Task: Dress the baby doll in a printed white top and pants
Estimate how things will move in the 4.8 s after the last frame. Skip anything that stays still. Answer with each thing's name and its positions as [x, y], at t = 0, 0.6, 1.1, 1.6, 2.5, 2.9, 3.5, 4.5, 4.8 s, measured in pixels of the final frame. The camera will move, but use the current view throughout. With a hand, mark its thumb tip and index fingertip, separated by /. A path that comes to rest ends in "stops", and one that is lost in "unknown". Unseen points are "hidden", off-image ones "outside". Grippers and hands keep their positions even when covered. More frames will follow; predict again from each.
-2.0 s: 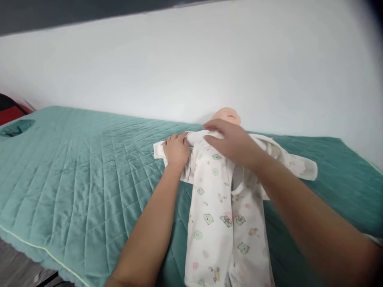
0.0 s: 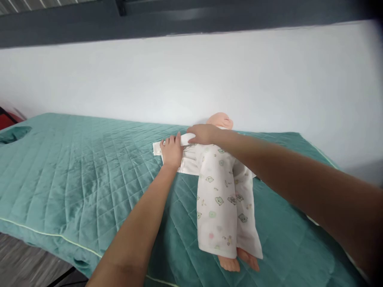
baby doll with white cloth body: [218, 147] [213, 144] [213, 144] [215, 148] [206, 144] [206, 142] [207, 138] [219, 139] [219, 139]
white baby top with faint print: [189, 163] [187, 160] [254, 161] [257, 163] [258, 165] [257, 163] [255, 161] [262, 161] [262, 161]
left hand: [182, 145]/[180, 133] [172, 145]/[171, 135] [172, 146]/[170, 137] [231, 141]/[233, 140] [240, 144]/[238, 143] [240, 136]/[238, 134] [232, 133]/[233, 128] [198, 137]/[196, 132] [200, 137]/[197, 133]
right hand: [190, 141]/[187, 134] [232, 134]/[229, 130] [251, 143]/[245, 135] [248, 142]/[243, 139] [249, 142]/[244, 143] [252, 141]/[248, 140] [252, 140]/[257, 137] [234, 139]/[230, 135] [223, 143]/[221, 135]

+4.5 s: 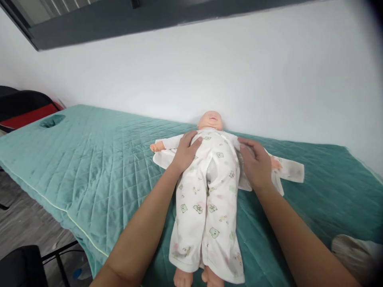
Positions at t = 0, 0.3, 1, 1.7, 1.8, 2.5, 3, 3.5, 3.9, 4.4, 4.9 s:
white baby pants with green and pink print: [209, 199] [209, 199] [207, 202] [208, 206] [208, 207] [206, 211] [206, 211] [205, 216] stops
left hand: [199, 139]/[199, 133] [201, 139]/[200, 134] [209, 144]/[204, 146] [201, 143]/[200, 147] [201, 143]/[199, 148] [194, 141]/[192, 154] [193, 141]/[190, 154] [186, 158]/[180, 173] [185, 167]/[179, 182] [187, 166]/[180, 180] [188, 165]/[182, 178]
right hand: [242, 146]/[238, 140] [226, 149]/[226, 139] [211, 158]/[219, 138] [210, 160]/[219, 152] [210, 159]/[221, 156] [224, 179]/[232, 187] [223, 179]/[240, 198] [220, 183]/[228, 188] [220, 179]/[235, 193] [237, 171]/[236, 159] [229, 155]/[223, 158]

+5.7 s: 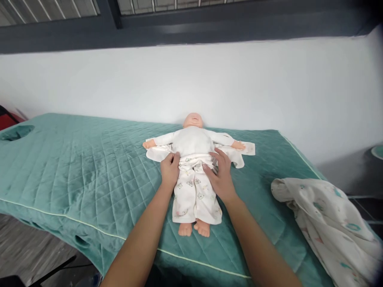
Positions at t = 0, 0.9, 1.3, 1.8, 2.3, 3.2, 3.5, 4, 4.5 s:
white baby pants with green and pink print: [195, 188] [194, 192] [195, 193] [194, 191] [194, 181] [193, 182] [194, 185] [194, 192] [191, 200]
left hand: [179, 152]/[176, 164] [176, 153]/[177, 164] [176, 153]/[177, 163] [177, 154]/[176, 161] [182, 156]/[180, 152] [178, 166]/[178, 169] [180, 167]/[179, 167] [179, 180]/[176, 191] [189, 215]/[180, 193]
right hand: [204, 164]/[208, 154] [205, 173]/[209, 179] [207, 172]/[210, 182] [199, 179]/[206, 177] [199, 167]/[207, 170] [204, 165]/[204, 167] [204, 174]/[204, 175] [203, 181]/[206, 184] [197, 201]/[202, 200]

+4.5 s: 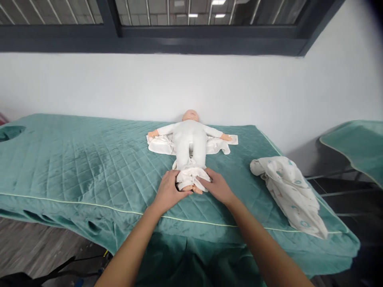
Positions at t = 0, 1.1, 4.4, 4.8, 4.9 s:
white baby top with faint print: [215, 145] [215, 145] [215, 145] [194, 143] [194, 141]
white baby pants with green and pink print: [193, 179] [191, 212] [158, 162] [156, 171] [157, 175]
left hand: [191, 191]/[183, 175] [167, 118]/[162, 110] [129, 138]/[128, 132] [148, 137]/[148, 137] [152, 144]/[148, 143]
right hand: [198, 177]/[201, 178] [223, 145]/[239, 147] [146, 115]/[147, 121] [185, 134]/[191, 134] [192, 135]/[196, 136]

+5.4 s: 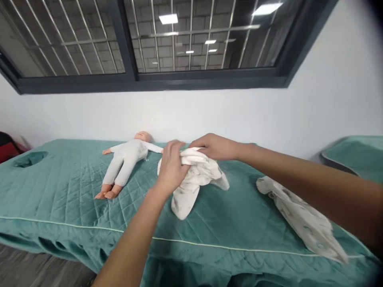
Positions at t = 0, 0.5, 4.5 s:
white baby top with faint print: [208, 169] [267, 226] outside
white baby pants with green and pink print: [186, 185] [220, 201] outside
left hand: [186, 161]/[189, 147] [198, 138]/[196, 130] outside
right hand: [193, 151]/[189, 155] [221, 212]/[213, 172] unknown

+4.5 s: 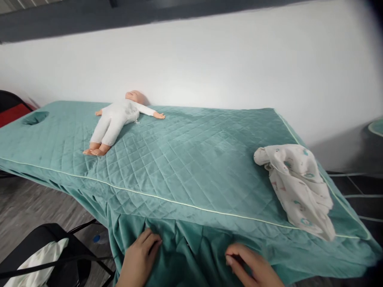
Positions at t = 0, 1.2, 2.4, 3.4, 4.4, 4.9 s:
white baby top with teal print: [293, 191] [293, 191] [221, 148] [214, 151] [212, 145] [217, 147]
white baby pants with teal print: [302, 174] [302, 174] [215, 118] [225, 127] [266, 132] [265, 138]
left hand: [159, 239]/[161, 243] [199, 175]/[203, 172] [209, 133]/[203, 127] [199, 132]/[203, 130] [186, 133]/[194, 128] [186, 134]/[195, 129]

